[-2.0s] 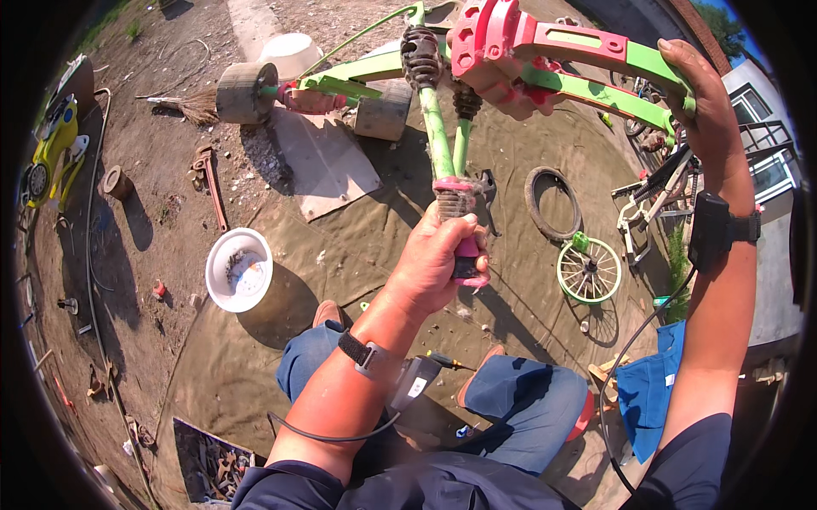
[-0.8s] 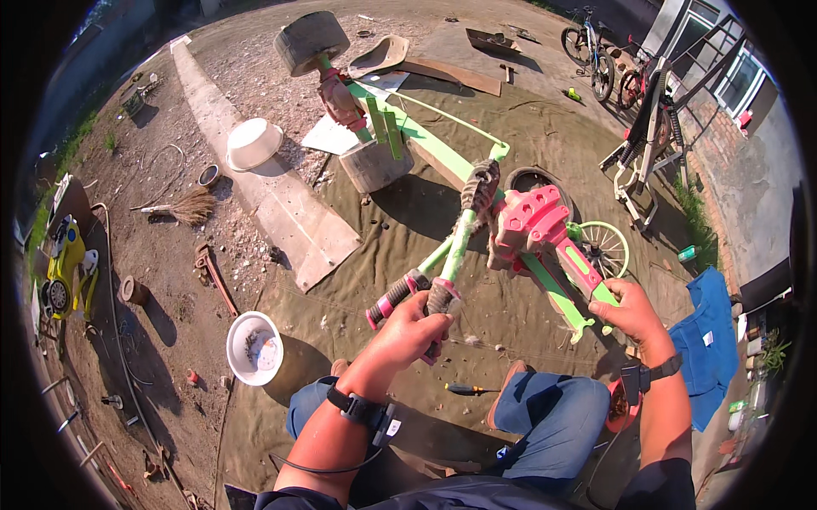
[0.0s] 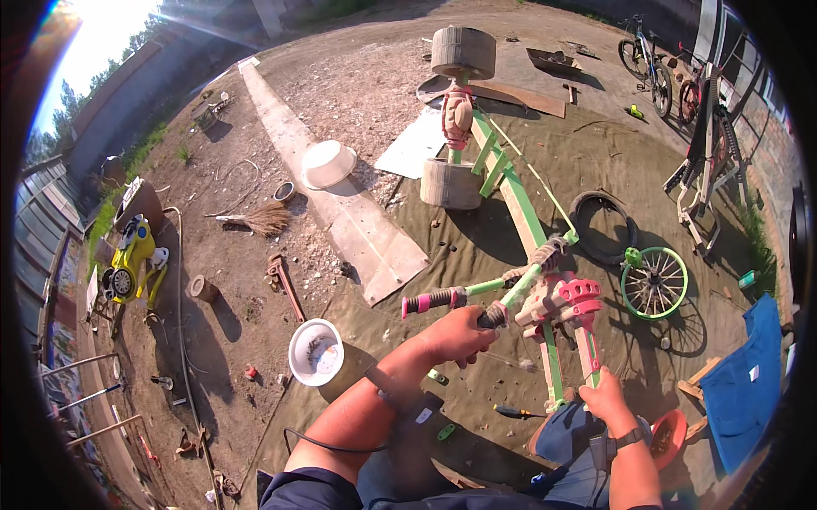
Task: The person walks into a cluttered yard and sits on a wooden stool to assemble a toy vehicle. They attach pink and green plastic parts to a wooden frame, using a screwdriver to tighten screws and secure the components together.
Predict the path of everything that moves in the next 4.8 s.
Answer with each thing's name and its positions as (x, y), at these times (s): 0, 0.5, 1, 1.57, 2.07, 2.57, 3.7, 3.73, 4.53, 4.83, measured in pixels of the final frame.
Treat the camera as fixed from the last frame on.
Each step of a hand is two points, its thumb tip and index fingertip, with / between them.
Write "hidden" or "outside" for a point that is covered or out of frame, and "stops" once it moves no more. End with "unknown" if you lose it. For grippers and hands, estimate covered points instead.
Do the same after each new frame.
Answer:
green and pink toy vehicle frame: (543, 268) (544, 283) (533, 305) (517, 320) (516, 330) (525, 325) stops
left hand: (495, 335)/(489, 333) (522, 292)/(522, 289) (543, 288)/(536, 289) (506, 326)/(494, 324) (475, 319)/(474, 319) (471, 306)/(468, 302) (478, 321)/(471, 311) (477, 321)/(471, 311) (465, 298)/(464, 285) (360, 266)/(362, 251)
right hand: (583, 387)/(591, 379) (548, 394)/(552, 395) (499, 401)/(497, 409) (508, 410)/(506, 416) (509, 413)/(509, 420) (544, 361)/(573, 340) (572, 354)/(588, 333) (574, 352)/(589, 333) (539, 350)/(544, 346) (530, 342)/(535, 338)

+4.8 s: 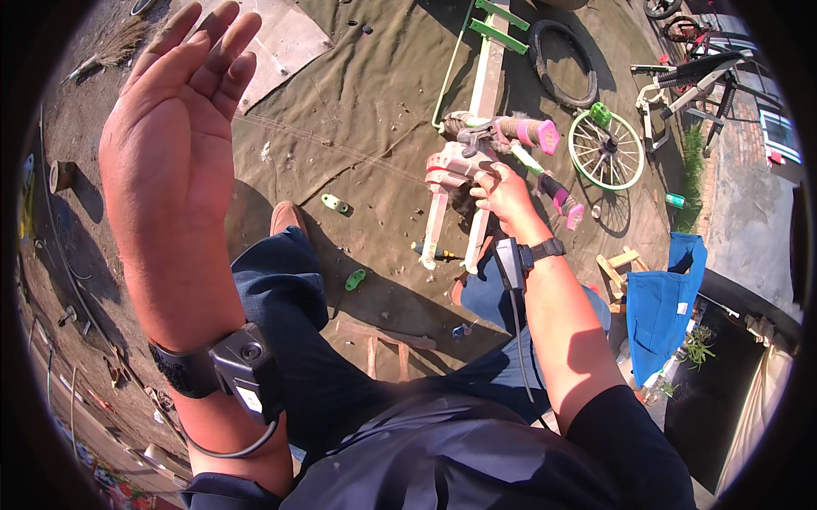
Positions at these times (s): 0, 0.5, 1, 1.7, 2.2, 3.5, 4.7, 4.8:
green and pink toy vehicle frame: (472, 143) (468, 140) (458, 134) (469, 145) (473, 145) (525, 124) (574, 107) (578, 107)
left hand: (189, 44)/(205, 15) (130, 69)/(156, 34) (137, 61)/(169, 25) (143, 62)/(165, 32) (197, 60)/(212, 35) (426, 256)/(417, 242) (333, 176)/(382, 172) (336, 176)/(386, 173)
right hand: (476, 172)/(478, 166) (455, 182)/(465, 158) (441, 172)/(444, 149) (483, 196)/(494, 187) (459, 255)/(464, 255) (484, 275)/(479, 277) (516, 324)/(505, 251) (520, 325)/(508, 251)

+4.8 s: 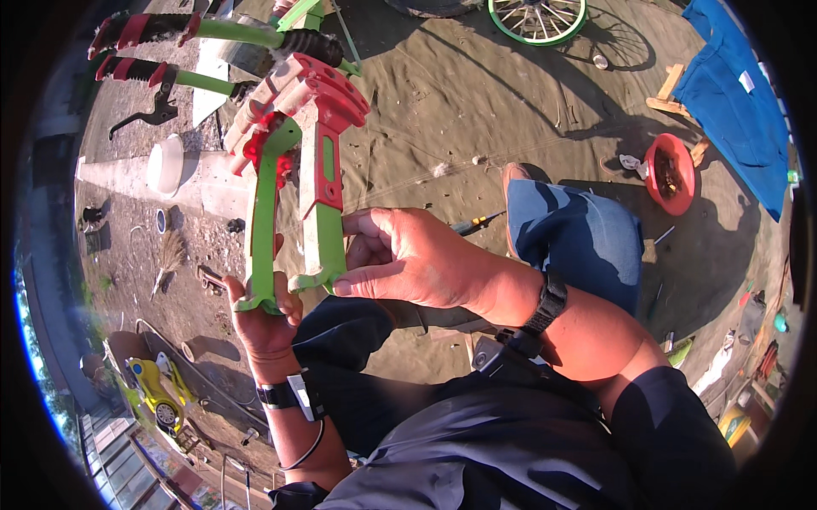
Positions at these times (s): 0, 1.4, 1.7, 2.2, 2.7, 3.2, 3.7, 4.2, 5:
green and pink toy vehicle frame: (296, 87) (198, 137) (192, 138) (176, 148) (173, 150) (152, 170) (150, 173) (154, 165) (212, 109)
left hand: (219, 275)/(277, 238) (209, 261)/(270, 233) (201, 262)/(256, 220) (193, 275)/(229, 215) (193, 274)/(226, 214) (179, 283)/(197, 220) (182, 284)/(194, 220) (199, 276)/(201, 218) (217, 281)/(223, 227)
right hand: (344, 293)/(324, 237) (357, 228)/(357, 177) (345, 224)/(351, 157) (321, 221)/(330, 146) (319, 213)/(329, 144) (282, 201)/(289, 135) (278, 200)/(283, 135) (280, 204)/(291, 139) (326, 86)/(376, 58)

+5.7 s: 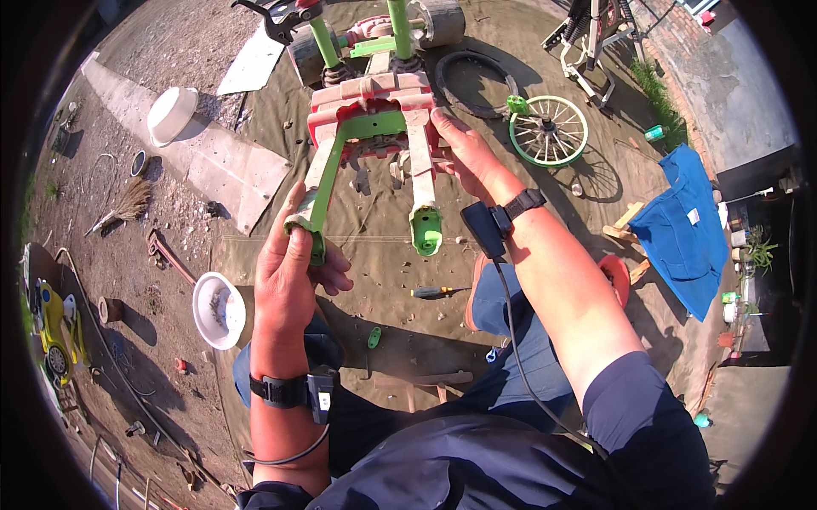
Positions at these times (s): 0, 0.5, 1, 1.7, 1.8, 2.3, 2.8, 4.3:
green and pink toy vehicle frame: (371, 92) (375, 106) (371, 111) (327, 105) (319, 101) (326, 96) (358, 166) (401, 224)
left hand: (296, 225)/(302, 192) (278, 255)/(292, 224) (244, 265)/(276, 248) (144, 258)/(174, 247) (138, 252)/(169, 248) (129, 236)/(160, 239) (255, 296)/(274, 298) (396, 344)/(393, 339)
right hand: (436, 115)/(422, 123) (422, 137)/(406, 139) (410, 136)/(394, 141) (353, 157)/(349, 136) (349, 152)/(346, 132) (346, 144)/(344, 137) (393, 183)/(383, 187) (438, 225)/(428, 232)

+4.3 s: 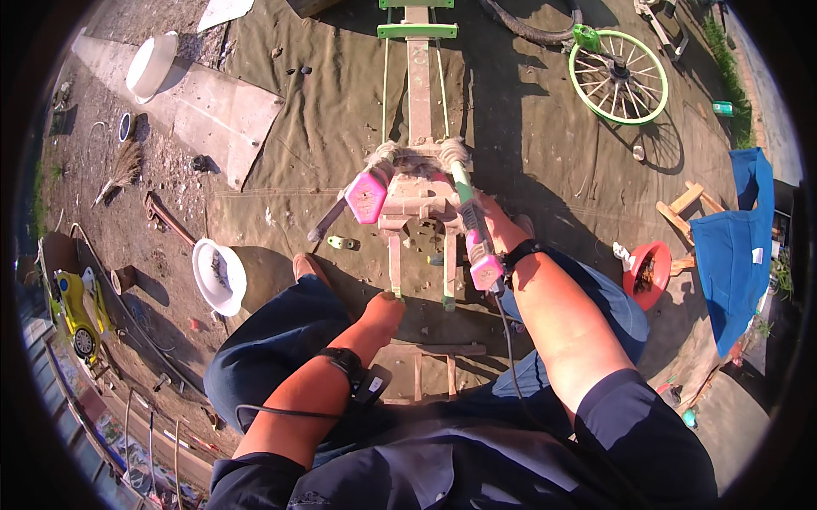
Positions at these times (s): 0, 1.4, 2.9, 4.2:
green and pink toy vehicle frame: (419, 178) (422, 174) (417, 176) (430, 192)
left hand: (406, 318)/(403, 310) (410, 188)/(395, 181) (371, 218)/(365, 217) (358, 277)/(346, 262)
right hand: (465, 187)/(453, 193) (449, 202)/(450, 192) (484, 199)/(484, 209) (505, 227)/(504, 236)

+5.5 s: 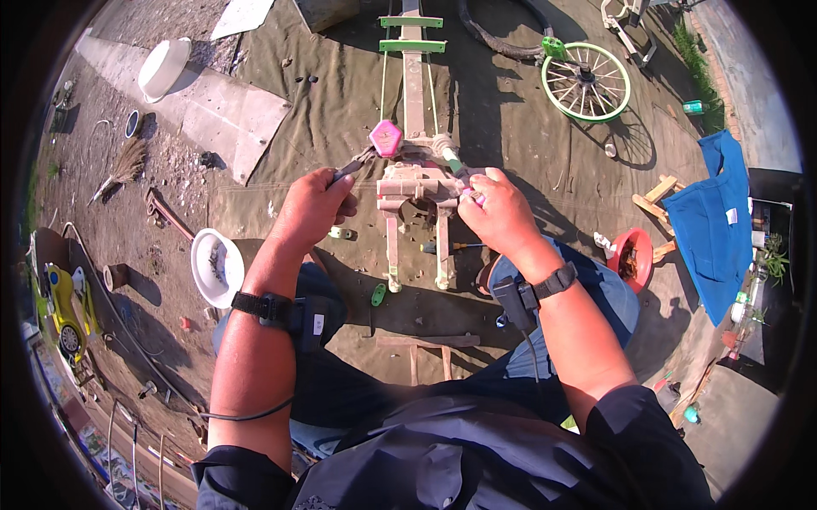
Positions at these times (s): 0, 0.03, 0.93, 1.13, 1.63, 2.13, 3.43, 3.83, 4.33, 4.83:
left hand: (350, 179)/(350, 194) (352, 178)/(352, 193) (344, 170)/(343, 186) (343, 171)/(340, 189) (341, 175)/(334, 189) (340, 174)/(333, 188) (338, 178)/(329, 193) (330, 177)/(329, 193) (318, 170)/(323, 187) (282, 144)/(298, 151)
right hand: (466, 201)/(472, 190) (468, 202)/(473, 191) (459, 201)/(467, 188) (458, 201)/(467, 187) (454, 211)/(471, 179) (458, 210)/(466, 183) (451, 239)/(487, 192) (422, 270)/(434, 274) (422, 272)/(424, 283) (429, 279)/(434, 281)

